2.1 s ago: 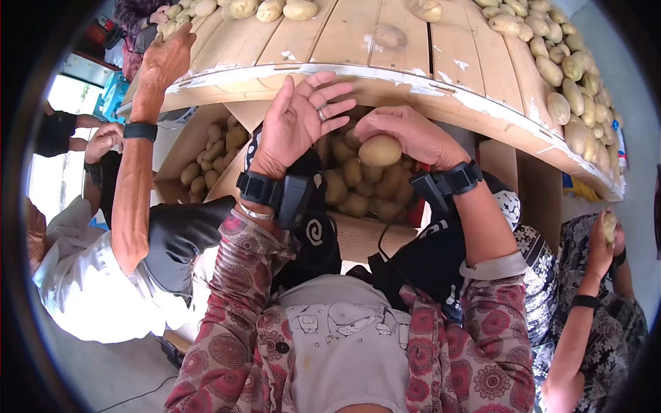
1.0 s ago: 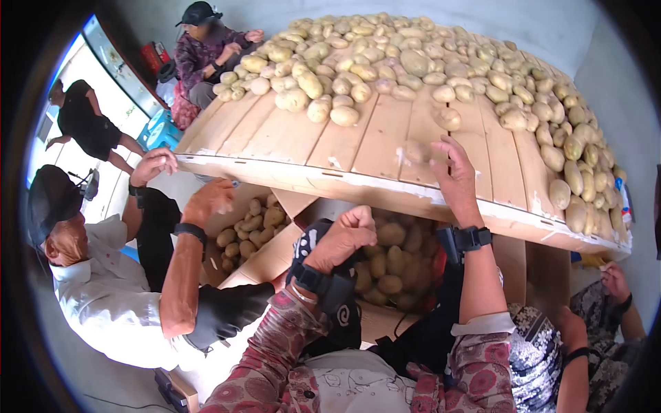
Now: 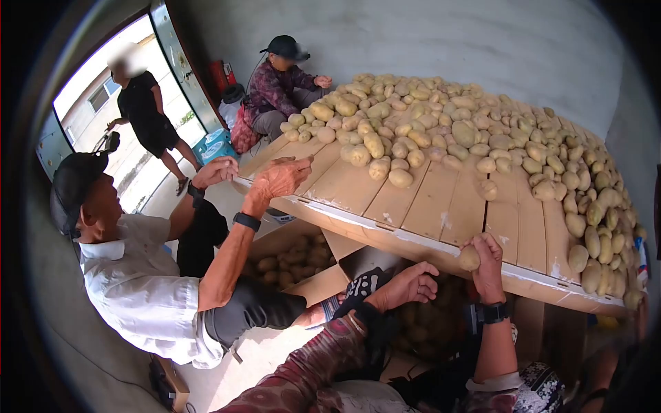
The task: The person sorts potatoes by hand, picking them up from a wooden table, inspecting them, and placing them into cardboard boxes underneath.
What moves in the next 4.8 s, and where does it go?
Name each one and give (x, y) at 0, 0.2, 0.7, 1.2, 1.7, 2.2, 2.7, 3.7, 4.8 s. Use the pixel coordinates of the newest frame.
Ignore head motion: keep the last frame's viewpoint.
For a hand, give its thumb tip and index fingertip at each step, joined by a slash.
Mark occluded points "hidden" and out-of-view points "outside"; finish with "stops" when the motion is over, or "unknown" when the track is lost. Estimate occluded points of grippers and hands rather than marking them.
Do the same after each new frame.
brownish oval potato: (468, 258) (426, 280) (417, 258) (433, 271) (423, 267) (448, 275) hidden hidden hidden
oblong blemished yellow potato: (487, 190) (487, 190) (487, 190) (487, 190) (487, 190) (487, 190) (487, 190) (487, 190) (432, 268)
left hand: (424, 263)/(436, 276) (420, 255)/(441, 274) (401, 244)/(422, 246) (388, 239)/(413, 242) (409, 248)/(430, 264) (411, 260)/(418, 244) (407, 256)/(418, 249) (396, 248)/(402, 243) (410, 266)/(420, 256)
right hand: (480, 237)/(474, 243) (434, 259)/(429, 260) (445, 252)/(431, 258) (455, 251)/(434, 259) (480, 243)/(458, 243) (450, 262)/(443, 262) (533, 254)/(520, 249) (492, 218)/(492, 211) (446, 264)/(434, 259)

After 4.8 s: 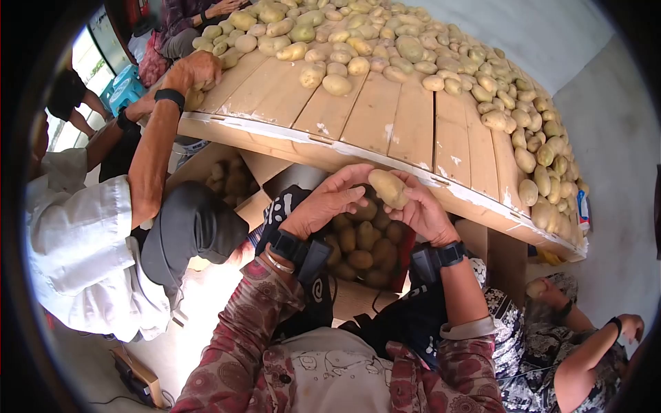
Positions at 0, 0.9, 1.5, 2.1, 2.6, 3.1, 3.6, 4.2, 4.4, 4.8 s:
oblong blemished yellow potato: (388, 188) (368, 177) (385, 193) (376, 180) (374, 225) hidden hidden hidden hidden hidden
plump pale yellow potato: (337, 85) (337, 85) (337, 85) (337, 85) (337, 85) (337, 85) (337, 85) (337, 85) (338, 89) (353, 102)
round tan potato: hidden hidden hidden hidden (396, 74) (396, 74) (396, 74) (370, 81) (361, 83) (342, 89)
left hand: (362, 186)/(372, 173) (348, 164)/(363, 171) (367, 176)/(374, 177) (361, 172)/(371, 168) (351, 170)/(359, 167) (356, 178)/(362, 173) (327, 170)/(331, 167) (306, 176)/(304, 173) (305, 175)/(305, 171) (307, 171)/(310, 168)
right hand: (407, 184)/(389, 177) (398, 174)/(370, 187) (404, 171)/(378, 190) (414, 174)/(393, 179) (369, 218)/(373, 218) (364, 225)/(363, 219) (372, 206)/(368, 198) (324, 87)/(334, 61) (320, 88)/(329, 63) (340, 94)/(337, 75)

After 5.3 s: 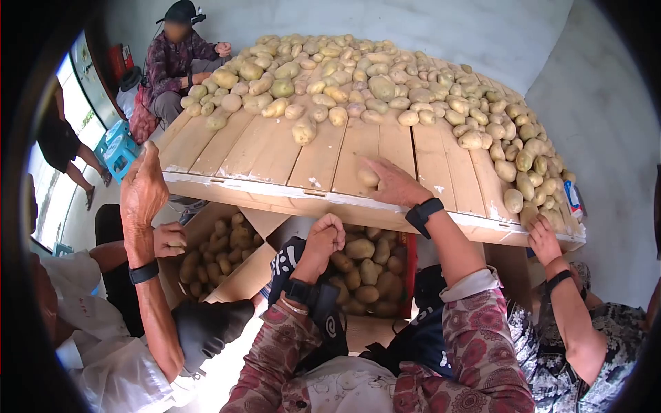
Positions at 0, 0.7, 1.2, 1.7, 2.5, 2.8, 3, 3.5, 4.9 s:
plump pale yellow potato: (369, 179) (392, 189) (392, 189) (392, 189) (391, 188) (390, 187) (390, 187) (391, 189) (421, 193)
round tan potato: (362, 164) (370, 175) stops
left hand: (338, 231)/(340, 229) (371, 240)/(376, 239) (377, 233)/(364, 250) (347, 232)/(336, 244) (342, 224)/(331, 240) stops
right hand: (378, 194)/(365, 164) (439, 196)/(441, 201) (415, 227)/(419, 227) (417, 206)/(418, 208) (396, 199)/(413, 172) (388, 200)/(406, 170) (384, 201)/(402, 168) (387, 202)/(399, 174) (417, 204)/(430, 182)

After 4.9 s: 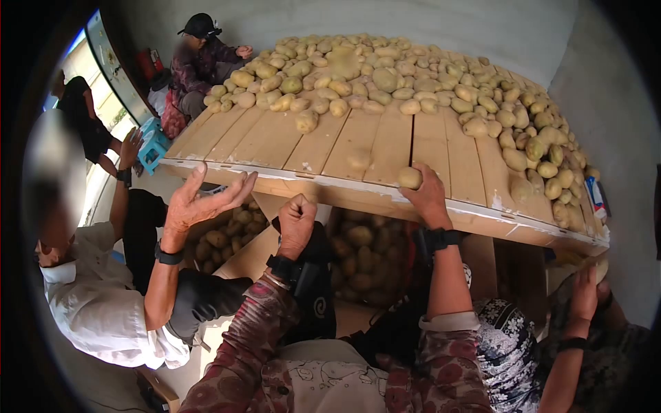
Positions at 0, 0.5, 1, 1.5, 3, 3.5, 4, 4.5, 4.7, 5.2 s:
plump pale yellow potato: (410, 178) (429, 195) (382, 243) (364, 244) (313, 243) (358, 244) (367, 285) (358, 300) stops
left hand: (314, 200)/(306, 215) (322, 204)/(312, 219) (315, 241)/(317, 253) (310, 232)/(342, 237) (294, 227)/(324, 240) (308, 244)/(328, 230) (285, 239)/(310, 228) (290, 244)/(314, 235) (289, 242)/(312, 231) (281, 238)/(306, 229)
right hand: (402, 187)/(417, 165) (452, 179)/(427, 173) (404, 225)/(374, 228) (395, 225)/(359, 225) (327, 265)/(323, 272) (365, 231)/(354, 232) (362, 286)/(365, 272) (372, 260)/(374, 256) (367, 257)/(369, 252) (393, 194)/(393, 190)

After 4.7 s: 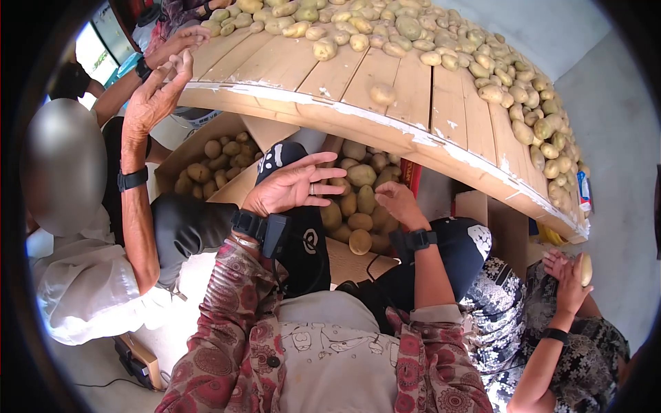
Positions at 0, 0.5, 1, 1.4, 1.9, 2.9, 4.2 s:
round tan potato: (382, 94) (382, 94) (377, 90) (437, 145) (399, 176) (371, 180) (360, 184)
left hand: (313, 165)/(336, 157) (304, 160)/(330, 154) (316, 162)/(338, 157) (317, 165)/(340, 159) (368, 174)/(384, 180) (358, 169)/(375, 187) (359, 168)/(375, 187)
right hand: (378, 196)/(379, 191) (422, 133)/(421, 129) (373, 99)/(376, 80) (455, 129)/(435, 126) (413, 161)/(393, 159) (358, 196)/(374, 166) (345, 200)/(352, 168)

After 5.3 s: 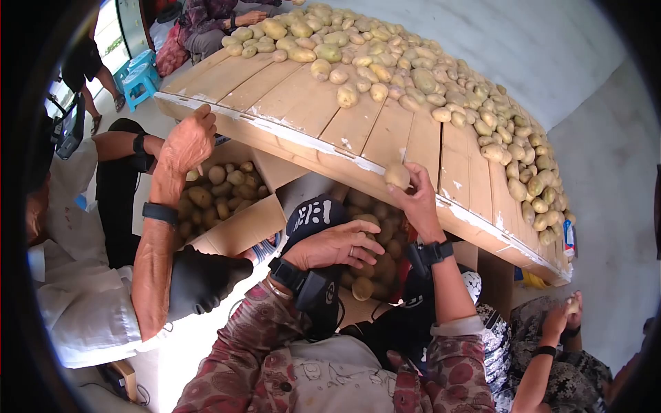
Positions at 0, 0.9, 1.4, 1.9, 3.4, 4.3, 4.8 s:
plump pale yellow potato: (362, 288) (362, 288) (362, 288) (359, 288) (381, 252) (379, 246) (386, 239)
round tan potato: (398, 177) (351, 132) stops
left hand: (366, 236)/(378, 233) (343, 227)/(362, 224) (336, 224)/(355, 220) (350, 228)/(365, 224) (380, 248)/(383, 243) (372, 238)/(380, 229) (368, 236)/(376, 240)
right hand: (389, 187)/(404, 165) (383, 160)/(384, 160) (363, 275)/(372, 269) (348, 288)/(355, 273) (387, 235)/(391, 224) (367, 263)/(383, 225) (376, 251)/(391, 220)

